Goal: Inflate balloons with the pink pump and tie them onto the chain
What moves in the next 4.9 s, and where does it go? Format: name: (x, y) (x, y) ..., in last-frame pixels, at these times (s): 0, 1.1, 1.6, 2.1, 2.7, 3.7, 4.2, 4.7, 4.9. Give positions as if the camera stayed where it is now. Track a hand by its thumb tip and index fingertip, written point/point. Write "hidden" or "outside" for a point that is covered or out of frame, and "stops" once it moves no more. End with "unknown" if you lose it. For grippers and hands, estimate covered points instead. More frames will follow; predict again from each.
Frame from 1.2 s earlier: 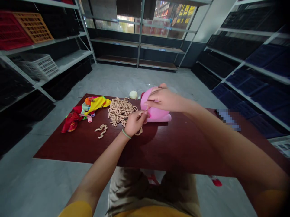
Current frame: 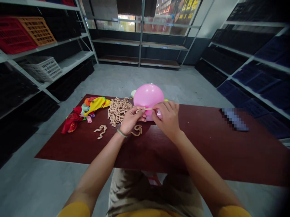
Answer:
pink balloon: (149, 98) (154, 98) (148, 98) (147, 98) (156, 98) (150, 97) (159, 99) stops
beige curved chain link: (144, 109) (149, 120) (148, 117) (148, 118) (152, 117) (150, 113) (149, 116) (149, 116) (148, 114)
left hand: (146, 110)/(145, 112) (151, 121)/(151, 120) (147, 117)/(145, 116) (149, 118)/(147, 119) (148, 116)/(148, 117) (147, 113)/(146, 115) (146, 113)/(146, 115) stops
right hand: (154, 110)/(153, 111) (155, 117)/(152, 117) (153, 119)/(152, 120) (152, 119)/(152, 117) (155, 116)/(155, 118) (155, 117)/(156, 115) (154, 117)/(154, 121) (156, 118)/(155, 123) (154, 117)/(154, 118)

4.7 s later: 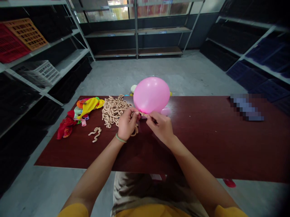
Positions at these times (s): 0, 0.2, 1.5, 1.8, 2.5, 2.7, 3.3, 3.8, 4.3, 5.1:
pink balloon: (152, 95) (152, 94) (167, 94) hidden hidden hidden hidden hidden hidden hidden
pink hand pump: (160, 113) (160, 113) (160, 113) (160, 113) (160, 113) (160, 113) (146, 116) (151, 114) (154, 110) (152, 113)
red printed balloon: (65, 128) (65, 128) (65, 128) (65, 128) (68, 126) (63, 131) (79, 120) (117, 98) (108, 112) (110, 109)
left hand: (138, 112)/(138, 113) (137, 111)/(138, 112) (129, 105)/(129, 105) (90, 129)/(92, 126) (67, 135)/(65, 134) (64, 135)/(65, 135) (82, 121)/(85, 119) (131, 102)/(124, 94) (117, 101)/(118, 99) (119, 101)/(119, 100)
right hand: (149, 116)/(150, 122) (148, 115)/(148, 116) (148, 115)/(147, 116) (133, 130)/(131, 130) (96, 141)/(94, 143) (104, 138)/(101, 140) (147, 117)/(145, 112) (156, 117)/(153, 108) (160, 117)/(161, 108) (156, 119)/(154, 107)

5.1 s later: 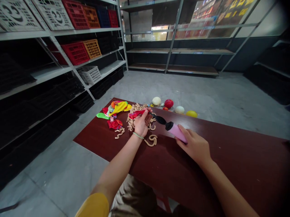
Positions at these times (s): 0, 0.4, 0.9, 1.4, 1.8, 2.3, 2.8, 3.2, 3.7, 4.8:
pink hand pump: (175, 130) (175, 131) (175, 131) (175, 132) (175, 131) (171, 132) (167, 130) (168, 130) (166, 131) (165, 130)
red printed balloon: (137, 115) (137, 115) (139, 115) (142, 116) (145, 116) (143, 116) (138, 114) (115, 101) (136, 100) (123, 105)
left hand: (147, 110)/(147, 109) (148, 110)/(147, 109) (150, 111)/(149, 109) (154, 112)/(152, 110) (157, 114)/(156, 112) (149, 111)/(157, 112) (149, 108)/(151, 113) (128, 101)/(128, 105) (152, 107)/(153, 114) (136, 103)/(140, 109)
right hand: (179, 137)/(179, 125) (179, 137)/(179, 125) (178, 137)/(179, 126) (178, 137)/(179, 126) (179, 137)/(179, 126) (174, 139)/(175, 126) (168, 138)/(170, 125) (175, 138)/(177, 130) (170, 139)/(172, 132) (173, 138)/(174, 130)

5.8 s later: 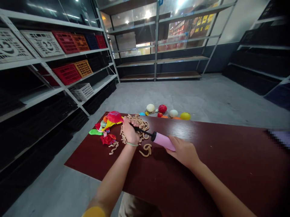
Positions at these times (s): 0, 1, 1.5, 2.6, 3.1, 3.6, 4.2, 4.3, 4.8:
red printed balloon: (115, 117) (123, 116) (114, 117) (125, 118) (101, 118) (121, 116) (123, 113) (117, 112) (120, 112)
left hand: (124, 116)/(129, 122) (134, 117)/(139, 124) (126, 117)/(129, 124) (136, 120)/(142, 119) (118, 116)/(119, 119) (136, 120)/(138, 124) (139, 120)/(142, 125) (135, 119)/(137, 123) (136, 120)/(139, 124)
right hand: (168, 146)/(168, 138) (163, 146)/(164, 136) (170, 144)/(174, 140) (163, 147)/(166, 142) (171, 143)/(174, 137) (166, 145)/(169, 140) (164, 146)/(167, 141) (166, 145)/(169, 139) (168, 145)/(170, 140)

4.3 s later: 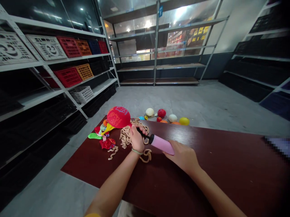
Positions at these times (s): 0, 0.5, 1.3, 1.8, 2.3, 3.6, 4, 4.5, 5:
red printed balloon: (119, 117) (121, 117) (121, 115) (100, 126) (106, 120) (125, 108) (104, 124) (108, 117) (127, 108)
left hand: (136, 124)/(138, 128) (137, 125)/(140, 129) (139, 126)/(141, 129) (123, 123)/(125, 126) (126, 122)/(128, 125) (140, 124)/(142, 128) (125, 121)/(125, 124) (127, 121)/(128, 124) (139, 125)/(140, 129)
right hand: (167, 150)/(169, 144) (168, 151)/(170, 146) (166, 152)/(167, 146) (175, 148)/(174, 141) (172, 148)/(171, 140) (164, 151)/(166, 143) (166, 153)/(167, 145) (173, 147)/(174, 139) (165, 152)/(165, 143)

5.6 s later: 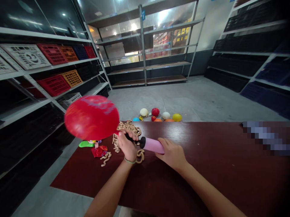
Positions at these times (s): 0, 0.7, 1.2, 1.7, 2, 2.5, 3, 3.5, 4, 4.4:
pink hand pump: (150, 144) (150, 143) (158, 138) (154, 139) (161, 138) (157, 138) (149, 140) (156, 139) (158, 137) (148, 142)
red printed balloon: (92, 118) (92, 120) (81, 153) (107, 111) (91, 149) (104, 111) (109, 111) (85, 144) (87, 127) (99, 118)
left hand: (122, 129)/(125, 132) (125, 129)/(127, 132) (113, 126)/(115, 129) (125, 127)/(128, 130) (118, 127)/(122, 131) (119, 127)/(123, 129) (127, 127)/(130, 130) (116, 128)/(119, 130) (119, 126)/(122, 129) (125, 127)/(128, 130)
right hand: (159, 149)/(158, 140) (160, 149)/(158, 140) (169, 141)/(167, 134) (165, 143)/(163, 136) (170, 140)/(169, 133) (169, 140)/(166, 133) (157, 147)/(156, 138) (165, 143)/(164, 135) (169, 140)/(167, 132) (156, 147)/(156, 138)

